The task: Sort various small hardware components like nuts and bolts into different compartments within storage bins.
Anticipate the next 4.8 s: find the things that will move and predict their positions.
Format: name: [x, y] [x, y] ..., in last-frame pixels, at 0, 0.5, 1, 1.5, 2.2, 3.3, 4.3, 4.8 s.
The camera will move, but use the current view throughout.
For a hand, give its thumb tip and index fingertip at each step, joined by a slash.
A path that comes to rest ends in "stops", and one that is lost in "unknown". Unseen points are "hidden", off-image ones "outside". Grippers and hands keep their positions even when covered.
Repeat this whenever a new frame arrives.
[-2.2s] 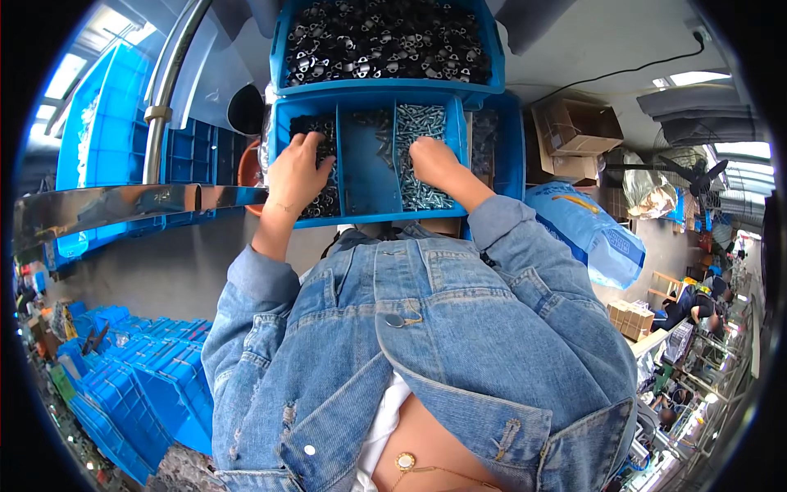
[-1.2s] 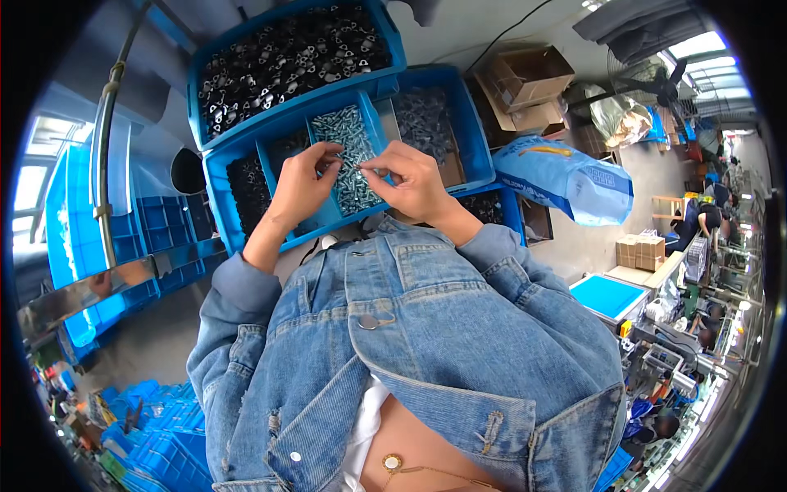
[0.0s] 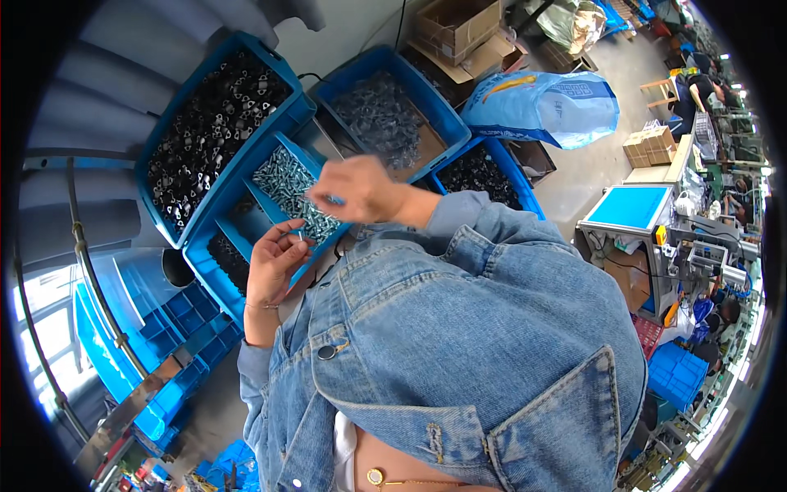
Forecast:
handful of small metal hardware: hidden hidden hidden hidden hidden [303, 249] [268, 187] [293, 204]
left hand: [303, 243]/[300, 223] [291, 245]/[287, 229] [317, 249]/[301, 232] [245, 264]/[239, 255] [240, 278]/[237, 265] [285, 229]/[284, 222] [251, 236]/[245, 226] [260, 286]/[257, 276]
right hand: [322, 196]/[321, 193] [409, 90]/[413, 81] [287, 211]/[285, 229] [298, 267]/[305, 269] [306, 208]/[309, 201] [286, 236]/[296, 249] [257, 171]/[251, 181] [275, 188]/[271, 201]

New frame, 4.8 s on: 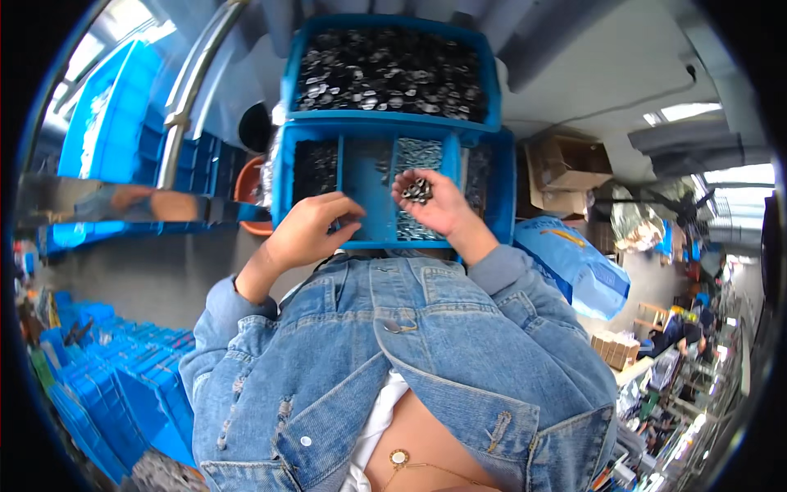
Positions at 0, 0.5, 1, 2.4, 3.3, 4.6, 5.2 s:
handful of small metal hardware: hidden hidden hidden [441, 153] [426, 160] [394, 175] hidden
left hand: [353, 225]/[360, 215] [269, 247]/[271, 205] [292, 227]/[301, 212] [302, 196]/[303, 190] [360, 198]/[356, 190] [282, 261]/[282, 251] [273, 244]/[275, 208]
right hand: [416, 166]/[406, 171] [260, 71]/[251, 83] [420, 197]/[415, 184] [426, 118]/[428, 143] [426, 145]/[417, 155] [393, 148]/[374, 158] [316, 83]/[307, 89]

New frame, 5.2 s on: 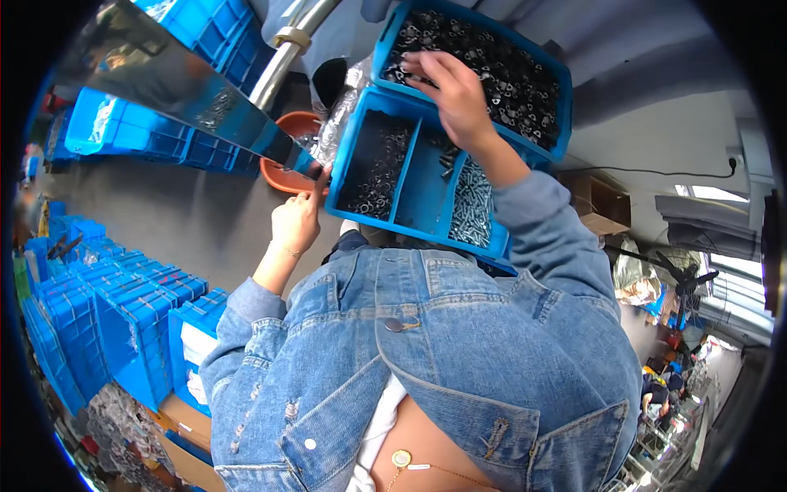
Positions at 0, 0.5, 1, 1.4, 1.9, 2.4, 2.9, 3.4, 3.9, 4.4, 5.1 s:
handful of small metal hardware: hidden hidden [469, 196] [494, 189] [501, 194] hidden hidden hidden hidden [465, 198] hidden
left hand: [311, 204]/[327, 168] [370, 185]/[379, 174] [368, 182]/[366, 180] [373, 177]/[374, 172] [414, 159]/[411, 162] [427, 178]/[426, 175] [429, 173]/[426, 168] [438, 193]/[434, 179] [447, 193]/[446, 181] [426, 200]/[439, 191] [310, 203]/[324, 165]
right hand: [429, 60]/[412, 61] [462, 229]/[463, 196] [471, 201]/[466, 198] [501, 184]/[489, 187] [512, 189]/[509, 207] [501, 155]/[499, 178] [484, 86]/[495, 86] [479, 77]/[490, 75] [497, 158]/[486, 160] [473, 178]/[465, 180] [397, 66]/[393, 59]

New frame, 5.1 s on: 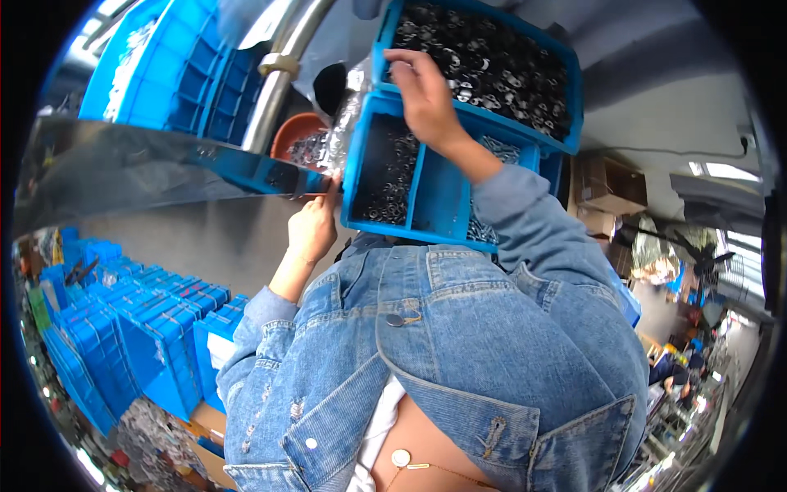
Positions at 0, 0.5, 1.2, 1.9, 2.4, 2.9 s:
handful of small metal hardware: hidden hidden hidden [505, 208] [524, 162] [539, 123]
left hand: [325, 213]/[335, 174] [390, 184]/[396, 177] [384, 186]/[381, 174] [422, 132]/[428, 135] [441, 140]/[436, 140] [465, 179]/[457, 167]
right hand: [399, 70]/[394, 62] [489, 213]/[483, 195] [490, 208]/[487, 199] [515, 189]/[513, 209] [477, 51]/[488, 62] [531, 100]/[525, 113]

